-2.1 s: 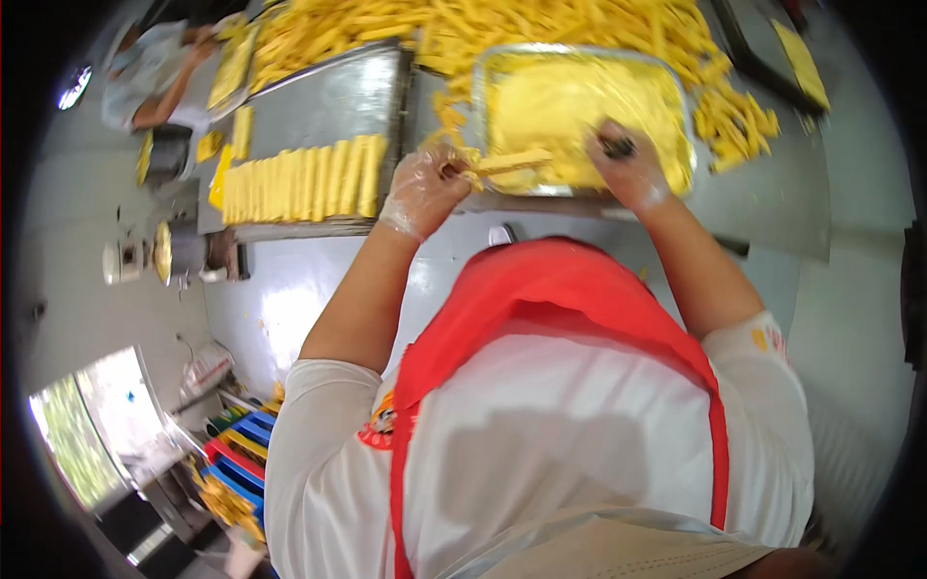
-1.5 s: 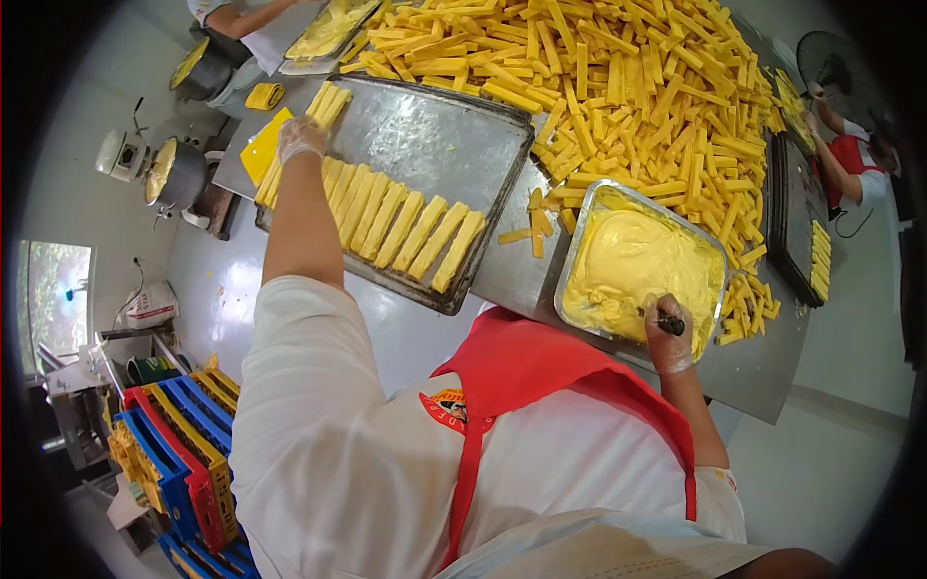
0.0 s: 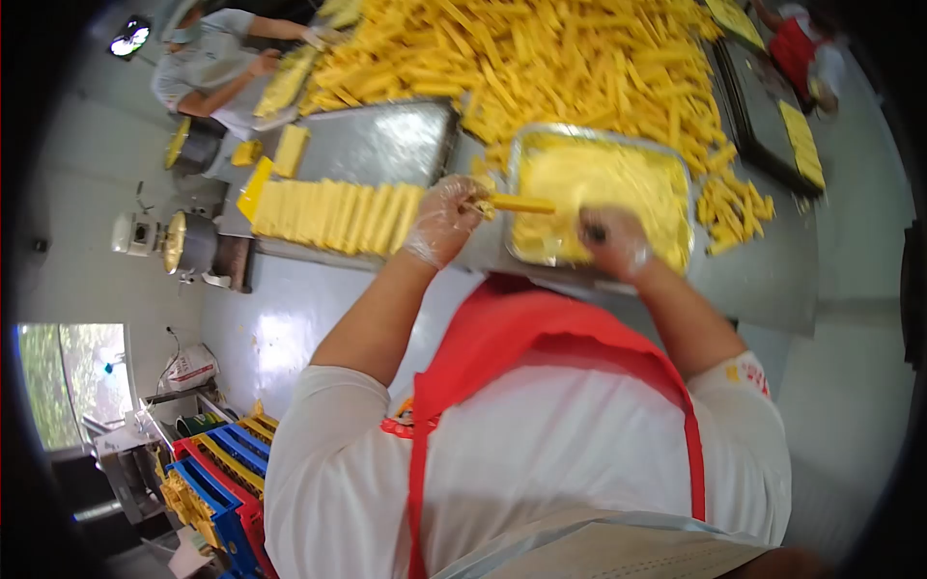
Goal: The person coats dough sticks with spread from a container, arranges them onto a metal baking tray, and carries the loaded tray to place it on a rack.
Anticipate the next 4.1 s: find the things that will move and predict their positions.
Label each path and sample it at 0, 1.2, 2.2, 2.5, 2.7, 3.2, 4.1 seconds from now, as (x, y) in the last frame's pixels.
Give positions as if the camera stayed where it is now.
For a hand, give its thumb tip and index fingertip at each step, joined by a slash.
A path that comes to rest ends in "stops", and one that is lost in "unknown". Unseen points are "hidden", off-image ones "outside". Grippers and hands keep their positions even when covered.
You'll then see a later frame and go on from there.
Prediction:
black-handled spatula: (594, 232) (605, 232) (589, 225) (586, 230) (584, 232) (632, 245) (761, 290)
yellow dough stick: (517, 204) (345, 142) (307, 147) stops
yellow dough stick: hidden hidden hidden hidden hidden (577, 145) (485, 211)
left hand: (482, 207)/(484, 193) (337, 169)/(328, 167) (372, 91)/(370, 65) (378, 97)/(378, 74) (405, 63)/(400, 36) (553, 142)/(567, 127) (439, 213)/(436, 198)
right hand: (581, 230)/(584, 228) (584, 223)/(600, 228) (580, 214)/(586, 214) (577, 220)/(584, 219) (575, 225)/(582, 222) (616, 230)/(624, 237) (773, 291)/(769, 287)

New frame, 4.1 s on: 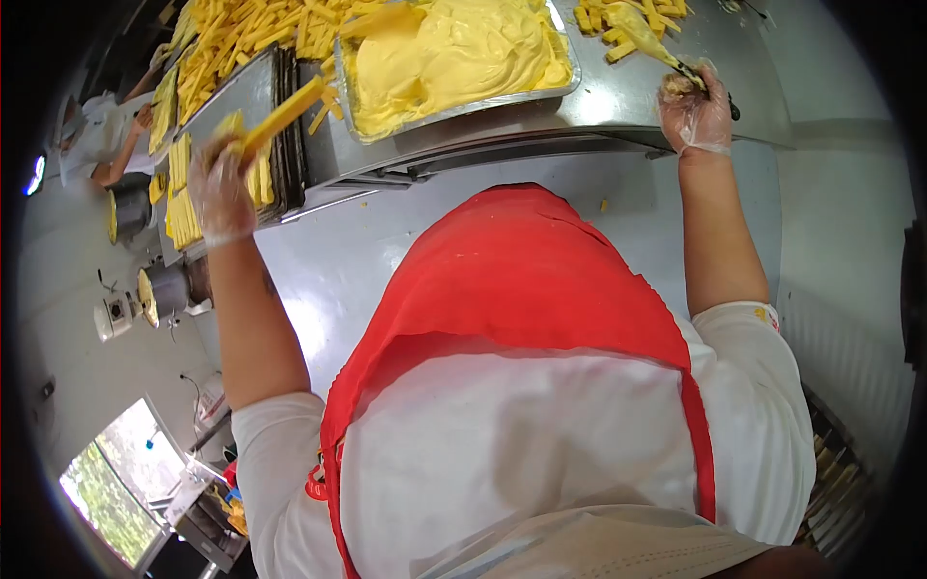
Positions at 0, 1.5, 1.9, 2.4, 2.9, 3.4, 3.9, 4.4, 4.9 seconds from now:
black-handled spatula: (687, 72) (588, 53) (402, 72) (396, 40) (372, 75) (432, 57) (414, 59) (398, 76) (438, 38)
yellow dough stick: (281, 119) (258, 361) (283, 128) (365, 111) (360, 110) (175, 136) (183, 144) (189, 149) (189, 149)
yellow dough stick: hidden hidden hidden hidden hidden hidden hidden (358, 6) (366, 100)
left hand: (232, 147)/(232, 136) (262, 388)/(264, 364) (252, 171)/(242, 149) (336, 137)/(332, 115) (347, 126)/(339, 106) (174, 155)/(168, 155) (199, 94)/(193, 89) (338, 31)/(340, 19) (340, 121)/(335, 115)
right hand: (704, 70)/(696, 67) (623, 29)/(606, 29) (373, 78)/(385, 76) (377, 53)/(368, 48) (351, 79)/(367, 77) (405, 59)/(426, 62) (392, 63)/(410, 64) (378, 75)/(392, 72) (411, 43)/(426, 41)

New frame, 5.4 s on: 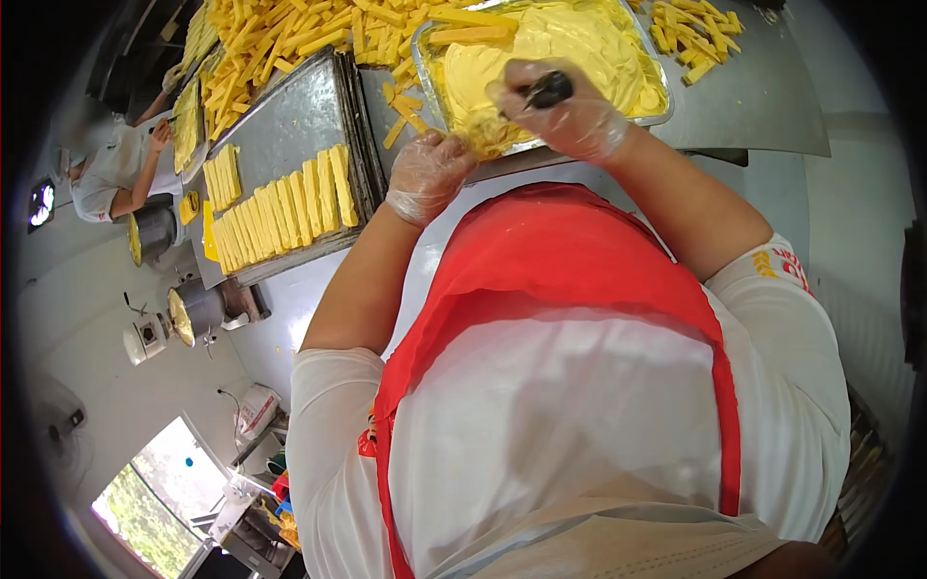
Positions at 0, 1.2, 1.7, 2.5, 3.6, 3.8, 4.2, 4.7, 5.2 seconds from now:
black-handled spatula: (536, 93) (549, 97) (551, 108) (589, 60) (577, 95) (572, 109) (551, 110) (541, 108) (558, 84)
yellow dough stick: (481, 135) (235, 159) stops
yellow dough stick: (469, 35) (469, 35) (480, 32) (479, 111) (463, 132) (327, 118) (239, 158) stops
yellow dough stick: (472, 17) (472, 17) (472, 17) (472, 17) (472, 17) (472, 17) (472, 17) (475, 20) (434, 64)
left hand: (462, 162)/(468, 155) (234, 191)/(227, 188) (431, 42)/(441, 28) (440, 131)/(433, 116) (428, 161)/(415, 140) (315, 166)/(295, 163) (247, 178)/(232, 180) (426, 16)/outside (392, 89)/(385, 73)
right hand: (497, 99)/(519, 101) (522, 85)/(543, 92) (522, 96)/(543, 99) (566, 56)/(576, 53) (550, 91)/(566, 97) (542, 97)/(560, 102) (529, 95)/(542, 101) (514, 96)/(531, 98) (544, 83)/(551, 78)

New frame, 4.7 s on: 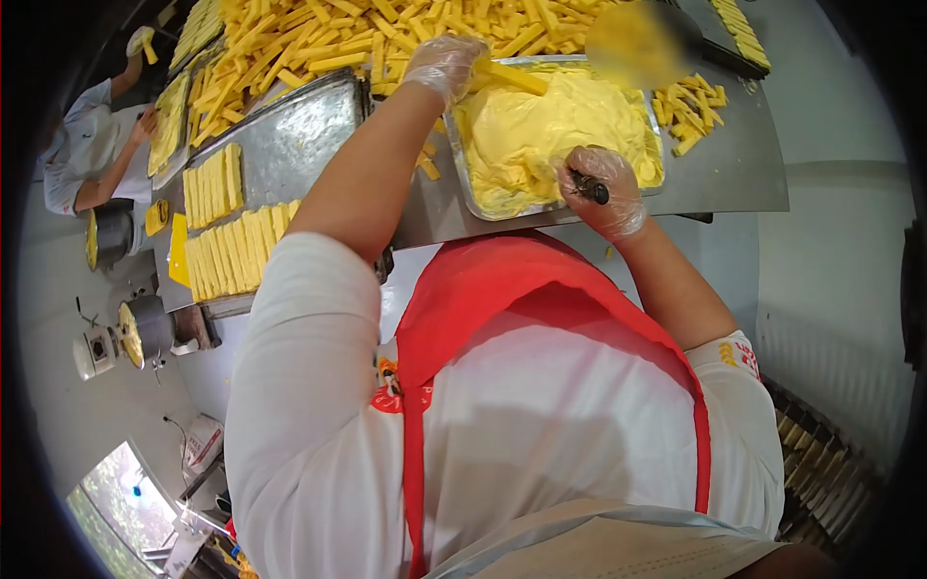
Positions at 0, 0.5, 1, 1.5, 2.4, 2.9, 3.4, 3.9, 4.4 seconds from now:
black-handled spatula: (582, 184) (590, 160) (611, 146) (586, 170) (586, 170) (611, 206) (557, 183) (602, 155) (582, 165)
yellow dough stick: (510, 77) (486, 120) (518, 184) (512, 186) hidden hidden hidden (243, 168) (243, 168)
yellow dough stick: hidden hidden hidden hidden hidden hidden (425, 52) (512, 185) (538, 200)
left hand: (467, 63)/(477, 44) (443, 138)/(441, 119) (482, 202)/(480, 189) (487, 205)/(481, 191) (249, 137)/(236, 131) (364, 55)/(367, 44) (391, 35)/(392, 16) (475, 202)/(475, 183) (508, 228)/(513, 222)
right hand: (559, 168)/(575, 174) (577, 156)/(585, 153) (583, 140)/(592, 149) (553, 169)/(566, 166) (562, 156)/(579, 167) (592, 182)/(604, 198) (538, 175)/(551, 180) (569, 151)/(584, 152) (567, 167)/(571, 169)

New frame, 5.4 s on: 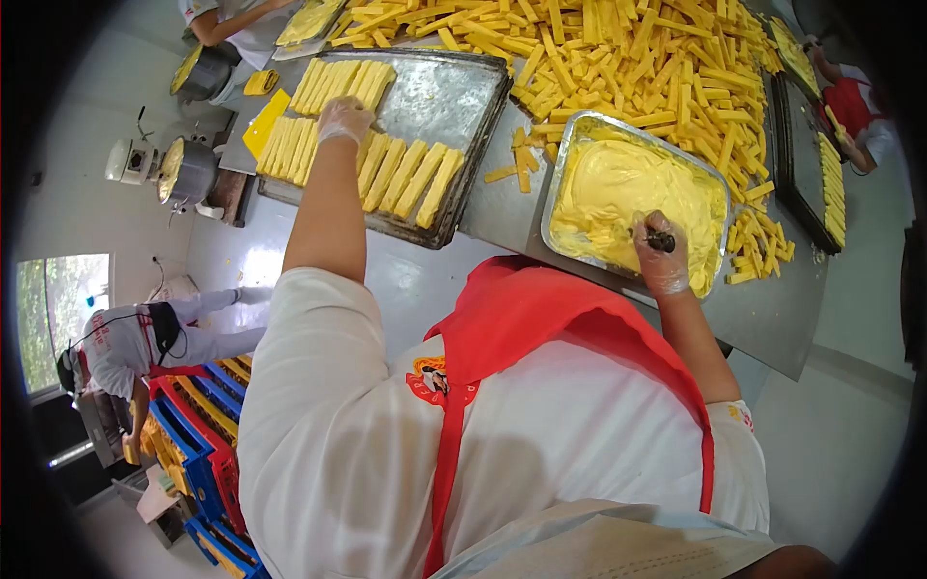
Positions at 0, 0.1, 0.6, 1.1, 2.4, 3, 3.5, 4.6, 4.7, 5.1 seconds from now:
black-handled spatula: (655, 239) (651, 243) (640, 251) (638, 239) (647, 253) (641, 255) (633, 263) (667, 213) (651, 238) (604, 281)
yellow dough stick: hidden hidden hidden (576, 76) (396, 83) (390, 95) stops
yellow dough stick: hidden hidden hidden hidden hidden hidden hidden (606, 256) (598, 249) (423, 118)
left hand: (363, 108)/(358, 109) (364, 100)/(358, 97) (500, 31)/(500, 26) (553, 74)/(565, 57) (392, 108)/(378, 106) (575, 85)/(580, 74) (595, 33)/(595, 22) (562, 244)/(569, 234) (568, 242)/(566, 226) (408, 140)/(394, 133)
right hand: (635, 224)/(650, 236) (634, 224)/(647, 234) (631, 228)/(640, 234) (626, 226)/(637, 230) (632, 240)/(646, 245) (631, 237)/(641, 243) (628, 244)/(638, 247) (652, 213)/(655, 215) (639, 233)/(640, 233) (593, 269)/(608, 271)

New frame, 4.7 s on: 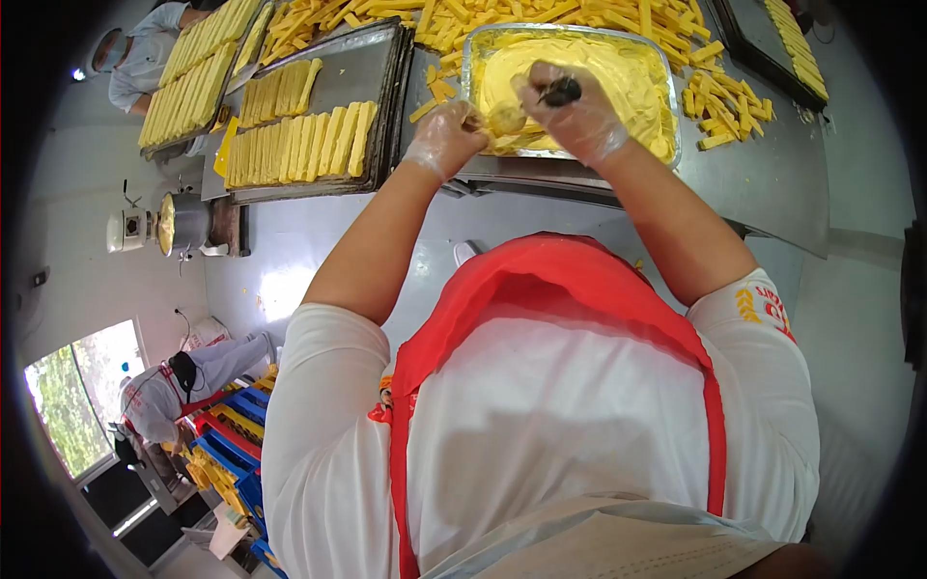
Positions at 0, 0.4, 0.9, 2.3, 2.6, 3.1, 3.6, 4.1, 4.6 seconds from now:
black-handled spatula: (547, 96) (534, 165) stops
metal baking tray of coated sticks: (200, 75) (200, 75) (200, 75) outside outside outside outside outside hidden
yellow dough stick: (500, 127) (329, 80) (317, 82) stops
left hand: (480, 138)/(476, 125) (314, 107)/(305, 107) (252, 182)/(249, 178) (268, 225)/(265, 215) (461, 327)/(472, 304) (617, 453)/(631, 465) (612, 384)/(629, 389) (570, 387)/(583, 383) (398, 321)/(400, 311)
right hand: (518, 89)/(530, 93) (514, 155)/(526, 149) (396, 96)/(395, 70) outside outside outside outside outside (652, 506)/(650, 509)

